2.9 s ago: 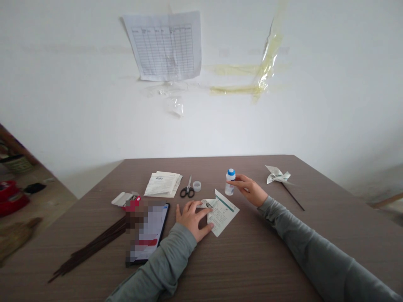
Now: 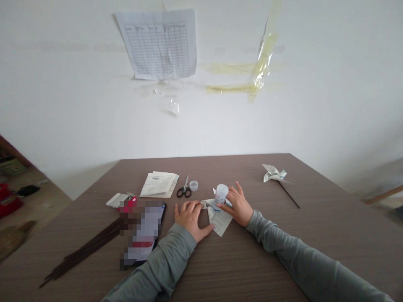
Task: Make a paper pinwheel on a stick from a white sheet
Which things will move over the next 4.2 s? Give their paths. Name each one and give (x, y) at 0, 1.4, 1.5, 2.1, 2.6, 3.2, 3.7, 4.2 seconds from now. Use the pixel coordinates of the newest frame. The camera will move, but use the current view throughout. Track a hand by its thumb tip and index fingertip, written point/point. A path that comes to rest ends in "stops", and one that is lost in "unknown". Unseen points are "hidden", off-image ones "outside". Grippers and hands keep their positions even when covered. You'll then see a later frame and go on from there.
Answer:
white glue bottle with blue top: (220, 195) (229, 191) (230, 193) (231, 187) (231, 183) (231, 183) (230, 183) (218, 174)
left hand: (208, 226)/(204, 207) (207, 226)/(204, 207) (207, 226)/(204, 207) (205, 227)/(204, 207) (205, 225)/(205, 205) (206, 224)/(208, 207) (206, 222)/(208, 209) (202, 220)/(205, 208)
right hand: (216, 203)/(220, 204) (220, 198)/(220, 192) (220, 199)/(219, 188) (232, 192)/(226, 179) (233, 186)/(226, 178) (232, 186)/(232, 186) (227, 188)/(232, 182) (214, 179)/(218, 172)

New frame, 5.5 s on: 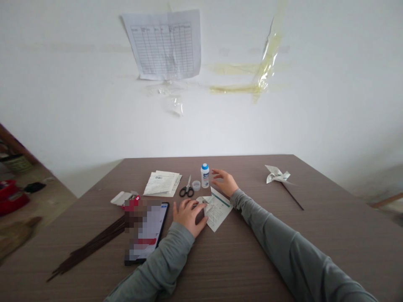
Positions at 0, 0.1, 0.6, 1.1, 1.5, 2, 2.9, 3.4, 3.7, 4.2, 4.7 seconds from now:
left hand: (201, 217)/(206, 206) (202, 217)/(206, 206) (207, 218)/(210, 206) (207, 219)/(211, 207) (207, 220)/(212, 206) (207, 219)/(213, 206) (207, 219)/(213, 208) (206, 219)/(213, 208) (207, 219)/(212, 209) stops
right hand: (210, 182)/(208, 172) (213, 183)/(211, 174) (225, 206)/(222, 206) (222, 222)/(222, 217) (222, 224)/(221, 217) (222, 224)/(221, 216) (222, 221)/(221, 219) (231, 212)/(219, 215) (229, 213)/(221, 219) (224, 210)/(220, 213) (224, 207)/(220, 210)

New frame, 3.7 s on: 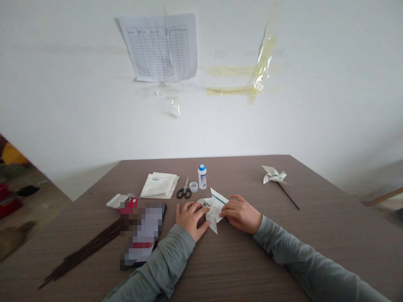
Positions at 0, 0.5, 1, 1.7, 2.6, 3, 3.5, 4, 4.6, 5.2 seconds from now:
right hand: (225, 215)/(217, 220) (220, 211)/(216, 214) stops

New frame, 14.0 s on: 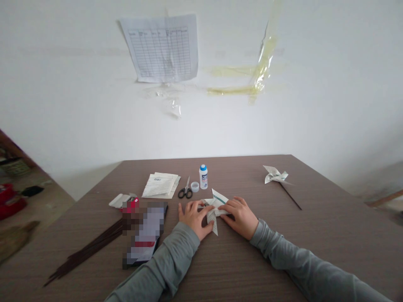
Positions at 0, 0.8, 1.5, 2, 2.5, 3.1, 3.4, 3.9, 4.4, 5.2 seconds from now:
left hand: (208, 223)/(213, 208) (208, 223)/(213, 207) (208, 222)/(214, 209) (205, 222)/(210, 206) (200, 220)/(207, 203) (198, 216)/(205, 201) (199, 216)/(204, 201) (207, 221)/(209, 204) stops

